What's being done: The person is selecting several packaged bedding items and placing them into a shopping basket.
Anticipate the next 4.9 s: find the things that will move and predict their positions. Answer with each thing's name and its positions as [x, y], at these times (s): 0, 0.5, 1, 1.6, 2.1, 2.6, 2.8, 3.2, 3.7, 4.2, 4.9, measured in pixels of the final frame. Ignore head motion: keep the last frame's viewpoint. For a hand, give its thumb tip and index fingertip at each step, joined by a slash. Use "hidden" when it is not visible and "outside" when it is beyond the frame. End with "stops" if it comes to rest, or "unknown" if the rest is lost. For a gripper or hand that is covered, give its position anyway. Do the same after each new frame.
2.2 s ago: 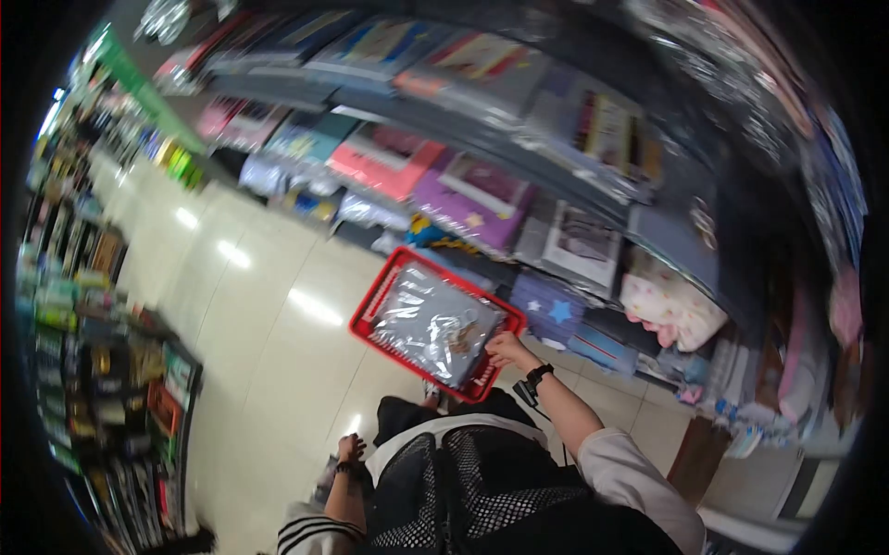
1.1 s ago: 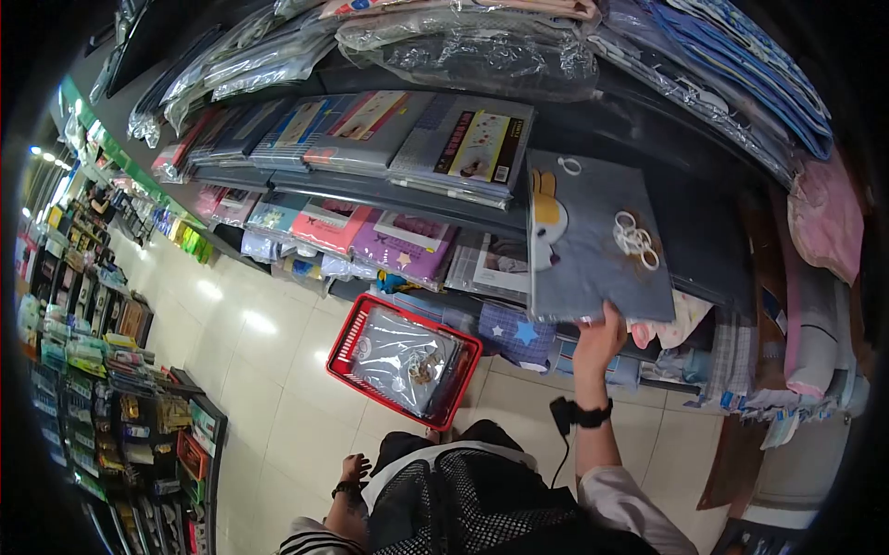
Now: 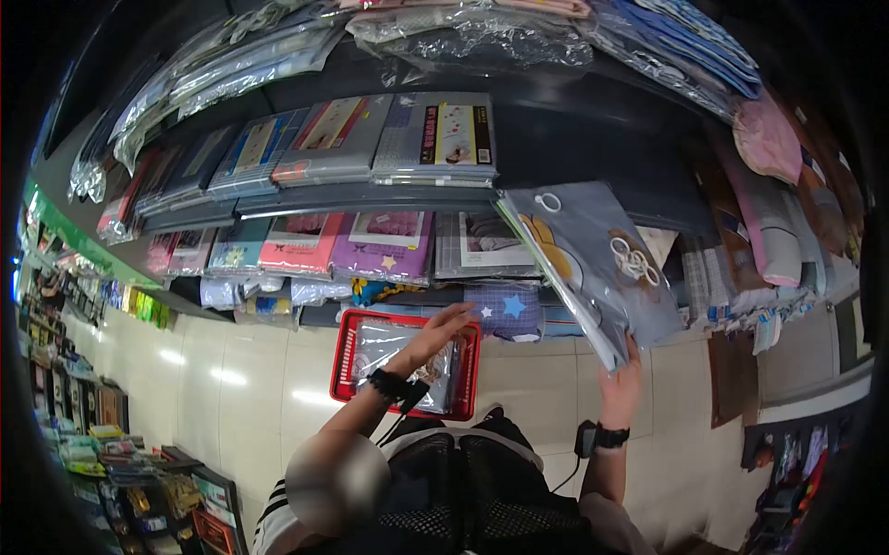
gray rabbit-print curtain package with rings: [594, 266] [577, 206] [556, 165] [588, 173] [605, 281] [490, 382] [452, 391] [409, 367] [405, 363] stops
teal and white deer-print curtain package: [556, 277] hidden hidden [541, 167] stops
left hand: [467, 317]/[473, 308] [554, 247]/[547, 230] [526, 204]/[503, 195] [589, 202]/[586, 201] [530, 270]/[537, 257] [417, 390]/[417, 376] [383, 408]/[382, 396] [340, 451]/[340, 450] [363, 531]/[363, 532] [354, 499]/[356, 498] [365, 496]/[375, 498]
right hand: [618, 344]/[619, 327] [613, 268]/[610, 261] [625, 213]/[624, 205] [647, 244]/[640, 239] [652, 335]/[653, 313] [553, 371]/[545, 360] [496, 374]/[485, 364] [443, 368]/[442, 363] [427, 359]/[437, 355] [449, 379]/[447, 356] [473, 387]/[466, 360]

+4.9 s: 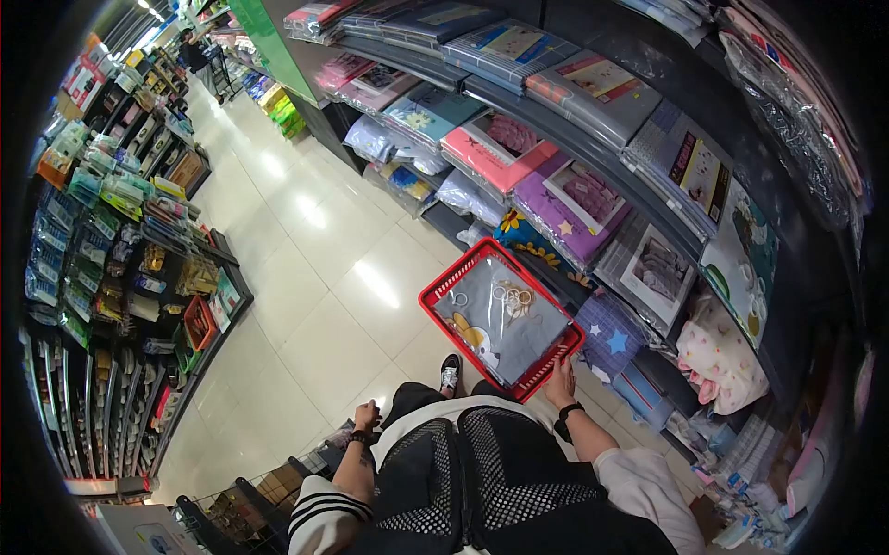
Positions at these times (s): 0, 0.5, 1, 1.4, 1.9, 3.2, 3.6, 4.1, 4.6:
teal and white deer-print curtain package: [739, 261] [739, 261] [739, 261] [739, 261] [739, 261] [739, 261] [748, 258] [740, 306] [718, 357]
left hand: [373, 400]/[379, 408] [370, 407]/[367, 417] [375, 422]/[371, 422] [378, 420]/[374, 417] [377, 420]/[374, 418] [398, 361]/[398, 361] [394, 367]/[395, 369] [408, 354]/[408, 356] [522, 332]/[527, 328]
right hand: [545, 383]/[558, 357] [535, 380]/[565, 357] [540, 375]/[566, 353] [541, 377]/[564, 356] [540, 378]/[566, 357] [742, 312]/[720, 318] [733, 294]/[723, 304] [722, 364]/[722, 353] [694, 437]/[705, 428]

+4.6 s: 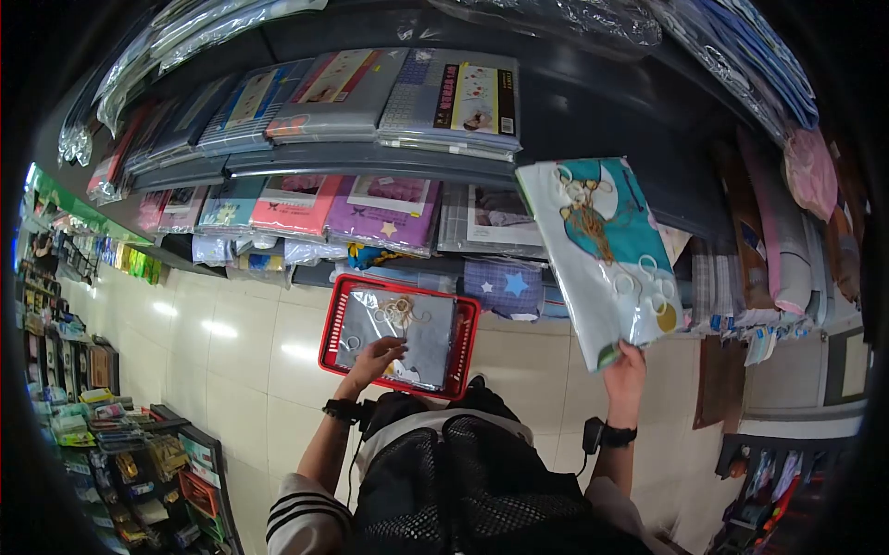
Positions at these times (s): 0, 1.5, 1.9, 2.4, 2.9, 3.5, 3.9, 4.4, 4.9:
teal and white deer-print curtain package: [600, 255] [387, 338] [384, 339] [383, 335] [339, 316] stops
purple-gray checked sheet package with black and yellow label: [453, 99] [453, 99] [453, 99] [453, 99] [453, 99] [449, 97] [453, 100] [529, 208] [427, 353]
left hand: [399, 351]/[403, 342] [349, 485]/[354, 485] [358, 476]/[360, 476] [378, 506]/[380, 507] [359, 477]/[361, 478] [344, 433]/[347, 432] [344, 439]/[347, 439] [352, 426]/[355, 425] [368, 404]/[370, 388]
right hand: [624, 344]/[632, 326] [433, 358]/[435, 350] [435, 356]/[435, 339] [429, 378]/[403, 361] [414, 339]/[417, 336] [510, 124]/[522, 126] [503, 129]/[514, 140] [591, 275]/[593, 250] [496, 331]/[486, 305]

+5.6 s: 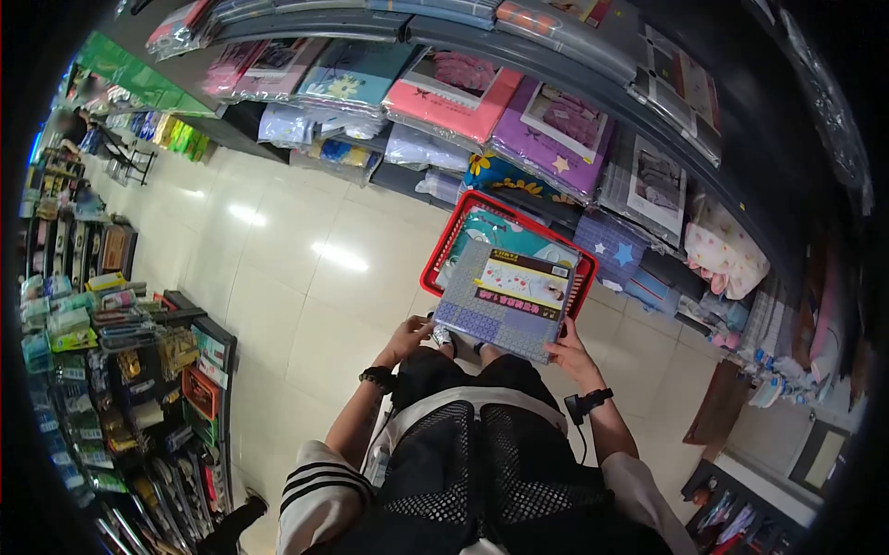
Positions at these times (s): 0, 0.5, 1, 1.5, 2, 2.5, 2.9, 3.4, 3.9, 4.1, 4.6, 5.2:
purple-gray checked sheet package with black and yellow label: [506, 297] [511, 269] [526, 265] [532, 268] [529, 270] [533, 262] [535, 271] [535, 271] [535, 271] [535, 271] [535, 271] hidden
gray and white plaid sheet package with pink label: [678, 94] [678, 94] [678, 94] [678, 94] [678, 94] [678, 94] [678, 94] [687, 84] [705, 139] [699, 161] [586, 245] [548, 276]
left hand: [435, 326]/[433, 325] [368, 348]/[366, 350] [377, 346]/[376, 348] [356, 307]/[356, 310] [353, 320]/[353, 323] [355, 320]/[355, 323] [365, 314]/[365, 316] [376, 303]/[377, 305] [391, 276]/[391, 277] [446, 236]/[445, 233] [551, 256]/[550, 229] [447, 266]/[446, 254]
right hand: [547, 345]/[558, 312] [541, 306]/[555, 284] [541, 290]/[558, 250] [546, 302]/[560, 256] [543, 286]/[556, 257] [514, 285]/[526, 235] [614, 180]/[615, 179] [704, 131]/[729, 160] [720, 200]/[722, 201] [724, 233]/[720, 223] [550, 320]/[553, 299] [570, 324]/[577, 308]

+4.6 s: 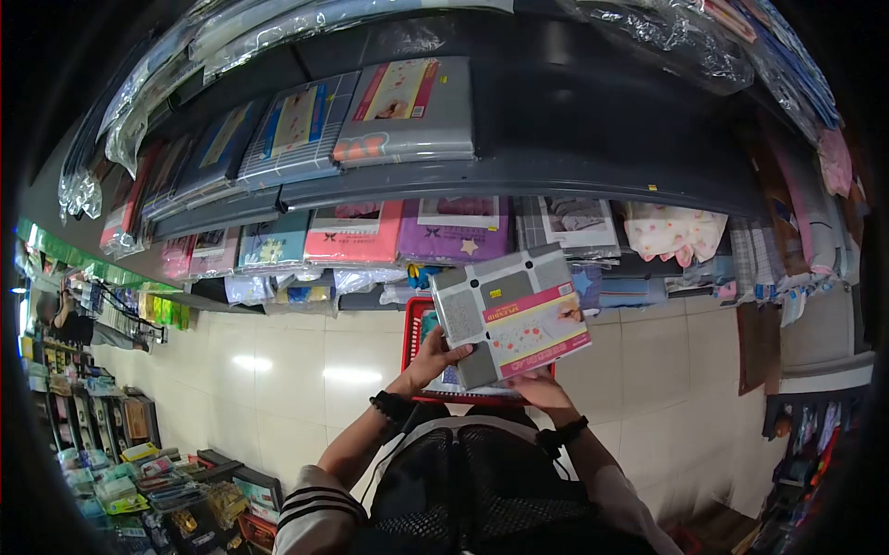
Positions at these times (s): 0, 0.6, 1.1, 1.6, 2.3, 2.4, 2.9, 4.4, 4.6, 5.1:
gray and white plaid sheet package with pink label: [510, 315] [499, 350] [493, 348] [492, 349] [491, 351] [491, 351] [493, 350] [463, 353] stops
gray sheet package with orange print and pink label: [407, 108] [407, 108] [407, 108] [407, 108] [407, 108] [407, 108] [407, 108] [407, 108] [405, 104] [457, 155]
left hand: [469, 349]/[464, 324] [412, 376]/[409, 365] [373, 447]/[374, 448] [370, 414]/[372, 415] [366, 442]/[369, 444] [366, 441]/[368, 442] [364, 440]/[365, 442] [365, 444]/[367, 445] [357, 447]/[360, 448] [345, 406]/[345, 405]
right hand: [515, 389]/[511, 368] [539, 381]/[540, 364] [527, 372]/[525, 361] [522, 375]/[536, 357] [521, 377]/[525, 365] [521, 376]/[523, 363] [527, 373]/[530, 362] [450, 126]/[482, 114] [440, 125]/[480, 123] [518, 191]/[525, 179]

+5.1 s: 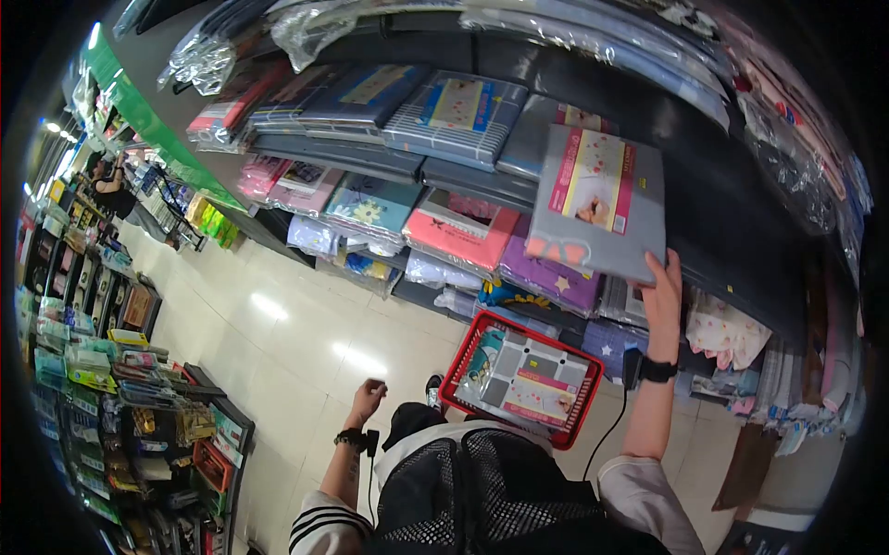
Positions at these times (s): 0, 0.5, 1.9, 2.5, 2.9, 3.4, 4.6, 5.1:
gray sheet package with orange print and pink label: [600, 203] [533, 383] [532, 379] [533, 380] [512, 390] [512, 390] [512, 390] hidden
blue-gray sheet package with pink label: [542, 132] [542, 132] [542, 132] [542, 132] [542, 132] [560, 145] [534, 302] [496, 342]
left hand: [383, 386]/[383, 385] [472, 397]/[479, 363] [404, 426]/[404, 426] [500, 519]/[532, 506] [450, 493]/[460, 488] [392, 407]/[387, 389] [425, 369]/[438, 343] [385, 344]/[414, 335]
right hand: [651, 254]/[654, 246] [600, 387]/[606, 361] [559, 406]/[568, 405] [561, 405]/[570, 406] [598, 299]/[608, 289] [581, 178]/[614, 193] [606, 370]/[623, 329] [598, 365]/[601, 347]

